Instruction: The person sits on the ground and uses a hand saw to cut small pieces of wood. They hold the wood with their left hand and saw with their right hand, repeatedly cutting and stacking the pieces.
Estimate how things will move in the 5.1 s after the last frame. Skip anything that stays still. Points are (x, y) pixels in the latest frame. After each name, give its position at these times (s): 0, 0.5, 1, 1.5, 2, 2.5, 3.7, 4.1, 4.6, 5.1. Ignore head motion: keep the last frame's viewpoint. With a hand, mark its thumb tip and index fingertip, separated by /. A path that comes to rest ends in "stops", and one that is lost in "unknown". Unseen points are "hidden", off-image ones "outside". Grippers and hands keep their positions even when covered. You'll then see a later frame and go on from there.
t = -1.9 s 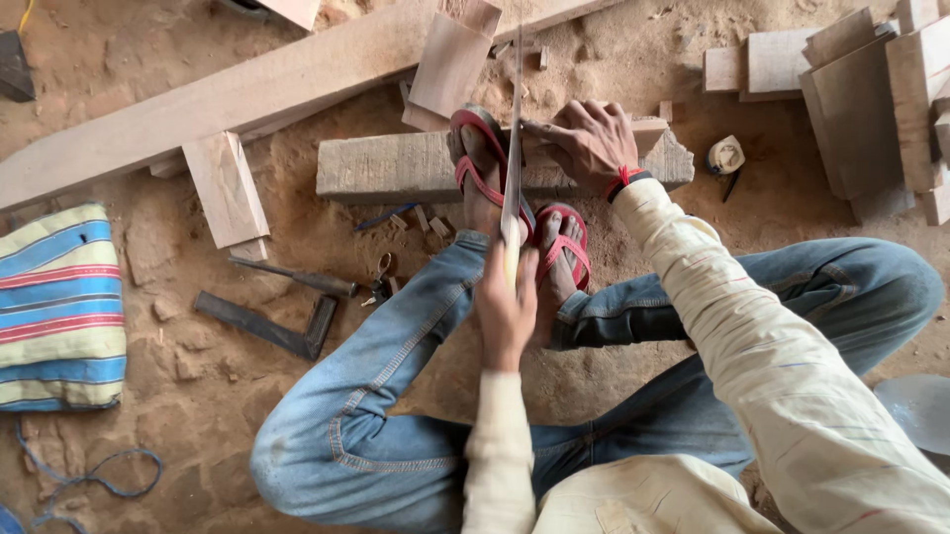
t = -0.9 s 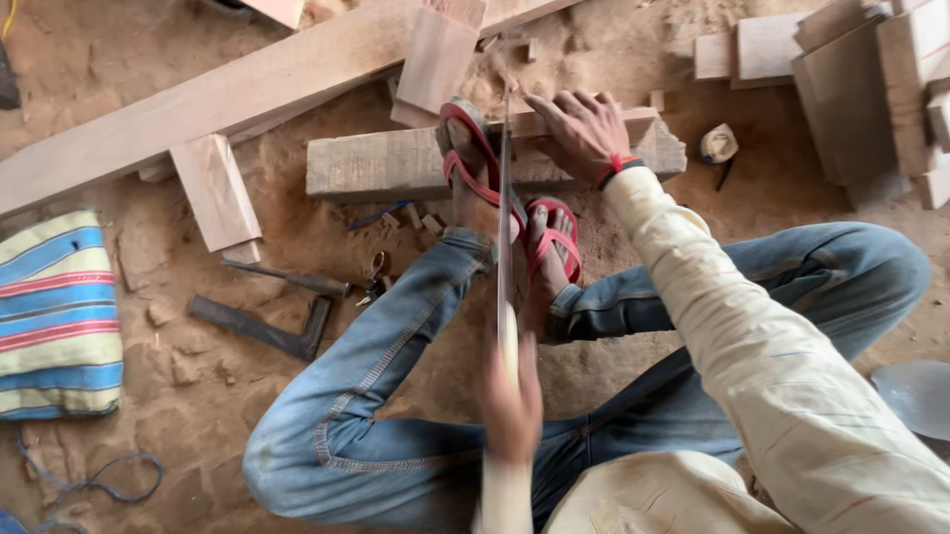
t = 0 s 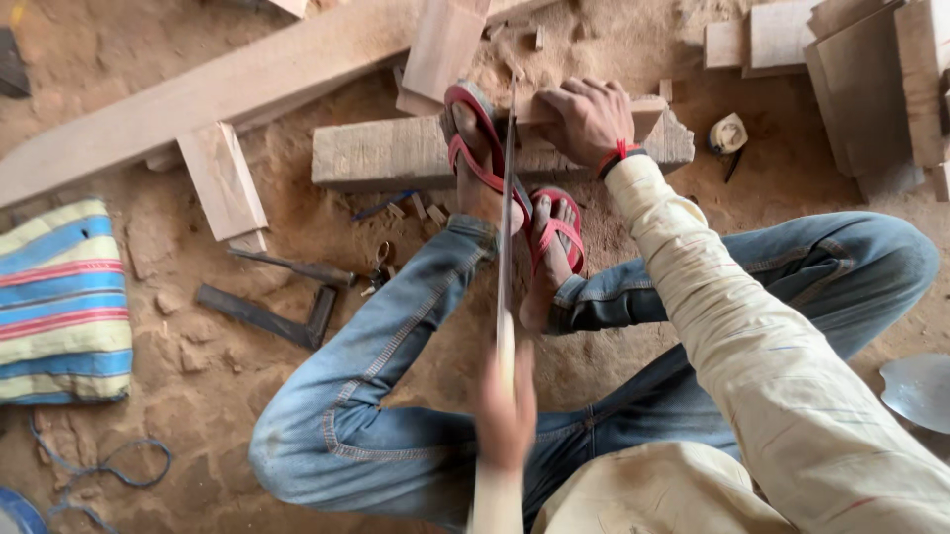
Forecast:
hand saw with pale handle: (506, 252) (500, 298) (426, 234) (477, 261) (509, 218) (505, 134) (510, 132) (514, 175) (517, 261) (517, 258)
short wooden block with tenons: (582, 119) (579, 114) (573, 98) (579, 102) (581, 108) (582, 109) (583, 111) (584, 110) stops
left hand: (529, 349)/(510, 321) (523, 412)/(505, 396) (484, 397)/(459, 387) (509, 365)/(493, 359) (530, 315)/(514, 301) (531, 246)/(509, 223) (533, 242)/(521, 223) (534, 268)/(519, 242) (541, 366)/(522, 351) (544, 357)/(528, 340)
right hand: (537, 131)/(542, 95) (546, 126)/(542, 90) (563, 138)/(543, 85) (533, 132)/(542, 75) (539, 124)/(521, 98) (536, 125)/(522, 104) (537, 126)/(535, 107) (536, 123)/(526, 98) (533, 125)/(526, 98) (544, 99)/(541, 73)

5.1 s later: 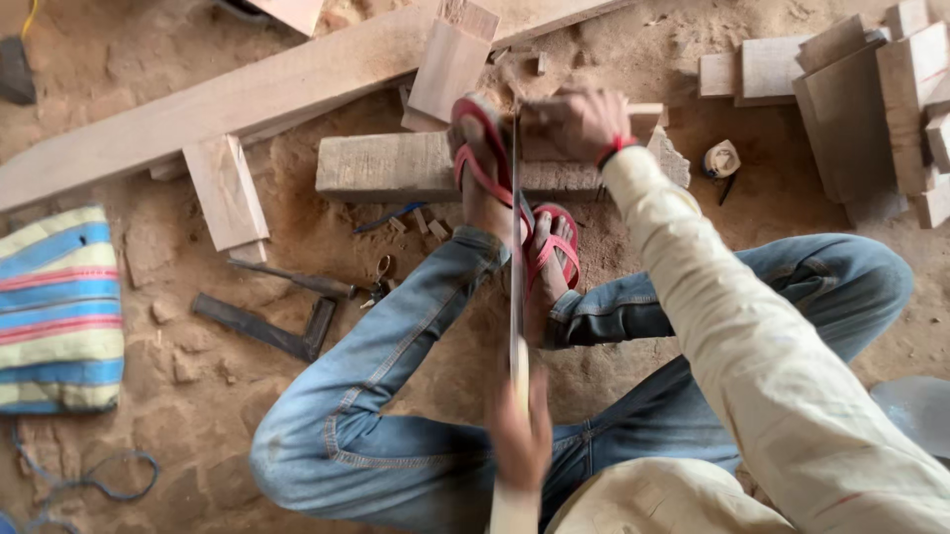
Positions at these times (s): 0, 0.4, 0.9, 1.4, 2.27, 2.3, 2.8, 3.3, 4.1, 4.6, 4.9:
hand saw with pale handle: (517, 274) (370, 242) (444, 265) (424, 254) (367, 290) (354, 289) (428, 262) (486, 269) (549, 216) (550, 153) (533, 195)
short wooden block with tenons: (582, 126) (578, 136) (572, 136) (585, 96) (465, 160) (470, 154) (545, 155) (535, 165) (524, 167) (513, 166) (501, 167)
left hand: (541, 373)/(526, 356) (461, 404)/(452, 404) (490, 410)/(473, 406) (481, 406)/(457, 387) (459, 400)/(445, 411) (456, 402)/(441, 412) (482, 397)/(466, 395) (513, 394)/(489, 374) (562, 338)/(533, 277) (570, 244)/(535, 205) (546, 309)/(512, 265)
right hand: (543, 121)/(542, 97) (627, 107)/(650, 77) (636, 108)/(632, 109) (635, 109)/(658, 47) (486, 121)/(436, 97) (487, 120)/(448, 84) (579, 128)/(565, 103) (562, 153)/(555, 122) (571, 115)/(568, 119) (565, 123)/(566, 130) (565, 125)/(568, 131)

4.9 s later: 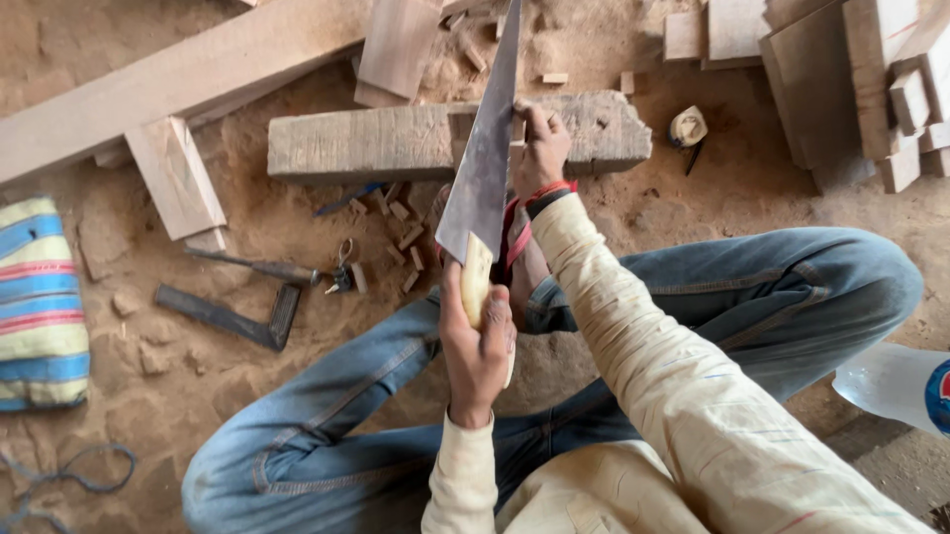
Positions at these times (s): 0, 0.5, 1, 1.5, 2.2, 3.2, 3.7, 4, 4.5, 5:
hand saw with pale handle: (484, 171) (484, 151) (480, 190) (491, 204) (495, 235) (501, 264) (494, 305) (513, 140) (502, 216) (494, 294)
short wooden block with tenons: (463, 141) (460, 132) (467, 135) (482, 146) stops
left hand: (502, 290)/(467, 245) (505, 262)/(472, 222) (501, 315)/(468, 274) (519, 334)/(481, 297) (520, 388)/(489, 350) (522, 390)/(493, 355) (512, 446)/(482, 413) (524, 230)/(510, 200) (513, 316)/(502, 287) (507, 419)/(485, 390)
right hand: (526, 94)/(529, 100) (523, 94)/(527, 103) (527, 94)/(531, 101) (527, 94)/(530, 101) (541, 82)/(535, 97) (569, 79)/(539, 115) stops

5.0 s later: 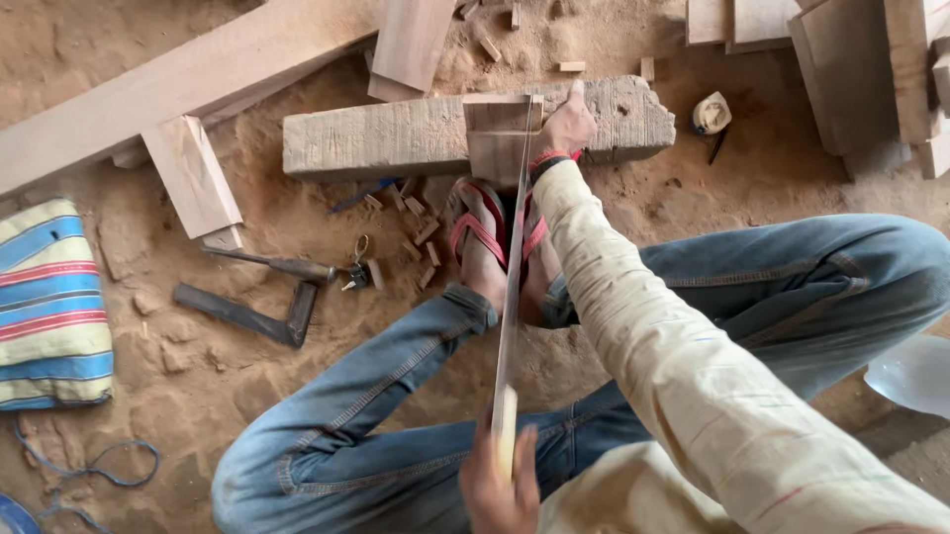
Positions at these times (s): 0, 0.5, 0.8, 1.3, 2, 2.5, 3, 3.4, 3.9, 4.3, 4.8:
hand saw with pale handle: (512, 289) (518, 310) (528, 122) (521, 189) (531, 130) (518, 297) (531, 136) (517, 254) (518, 301) (520, 238) (526, 151)
left hand: (528, 415)/(505, 386) (537, 435)/(509, 403) (537, 236)/(532, 216) (533, 318)/(519, 286) (542, 242)/(533, 207) (539, 444)/(498, 411) (543, 256)/(528, 216) (534, 363)/(508, 331) (537, 390)/(515, 354) (540, 353)/(517, 318) (541, 274)/(528, 244)
right hand: (593, 63)/(559, 103) (594, 60)/(559, 96) (588, 55)/(560, 94) (590, 55)/(556, 101) (589, 56)/(559, 101) (576, 54)/(555, 93) (587, 53)/(561, 78) (591, 48)/(554, 95) (595, 53)/(557, 95) (601, 58)/(557, 95) (593, 59)/(550, 102)

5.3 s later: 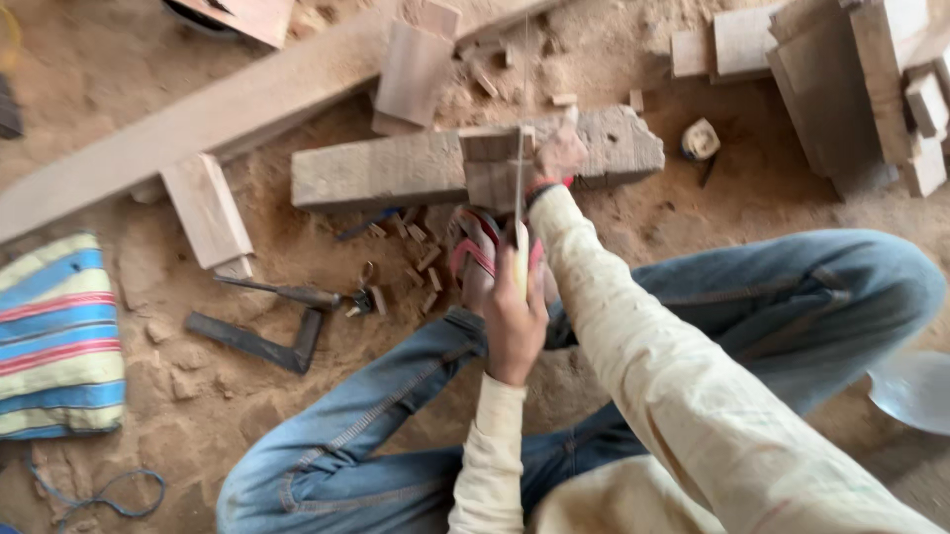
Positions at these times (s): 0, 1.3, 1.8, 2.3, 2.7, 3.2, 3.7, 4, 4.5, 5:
hand saw with pale handle: (521, 171) (510, 291) (517, 225) (522, 336) (494, 374) (292, 329) (451, 304) (431, 293) (463, 231) (469, 178)
short wooden block with tenons: (496, 166) (496, 166) (496, 166) (496, 166) (496, 166) (496, 168) (516, 169) stops
left hand: (539, 280)/(526, 245) (534, 396)/(509, 363) (543, 327)/(513, 292) (509, 454)/(475, 418) (516, 240)/(486, 211) (455, 464)/(429, 449) (494, 467)/(456, 440) (479, 439)/(439, 393) (485, 355)/(452, 312) (493, 270)/(467, 240)
right hand: (585, 92)/(548, 138) (589, 92)/(557, 136) (587, 90)/(551, 135) (596, 97)/(555, 131) (606, 73)/(571, 113) (499, 113)/(501, 106) (520, 136)/(512, 116) (510, 137)/(504, 116) (512, 132)/(504, 127) (512, 138)/(508, 134)

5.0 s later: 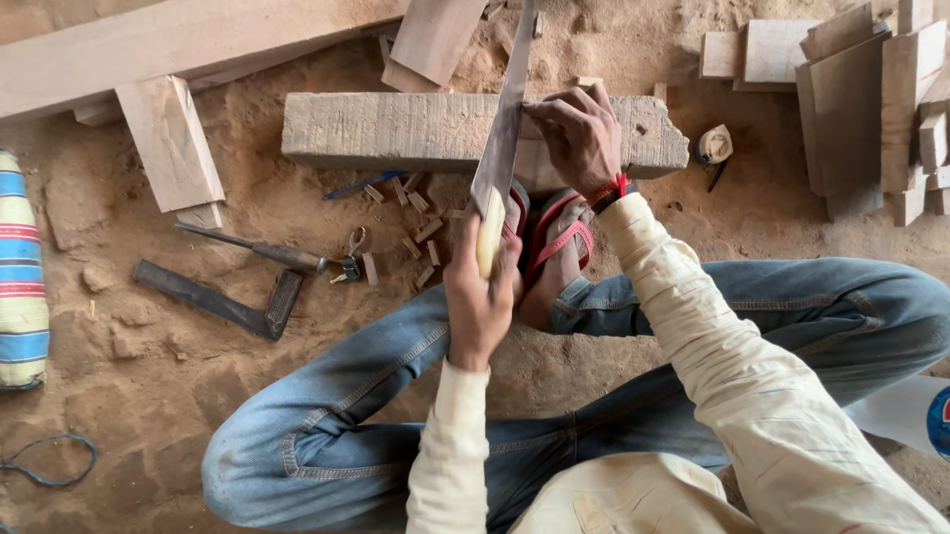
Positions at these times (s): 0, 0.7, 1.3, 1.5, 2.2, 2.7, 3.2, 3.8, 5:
hand saw with pale handle: (500, 148) (483, 175) (492, 150) (494, 162) (507, 157) (493, 277) (505, 222) (503, 224) (528, 93)
left hand: (514, 250)/(488, 215) (491, 282)/(471, 248) (508, 263)/(487, 232) (514, 288)/(489, 252) (518, 272)/(498, 234) (512, 433)/(471, 386) (523, 356)/(507, 324) (522, 339)/(512, 309) (535, 181)/(518, 139)

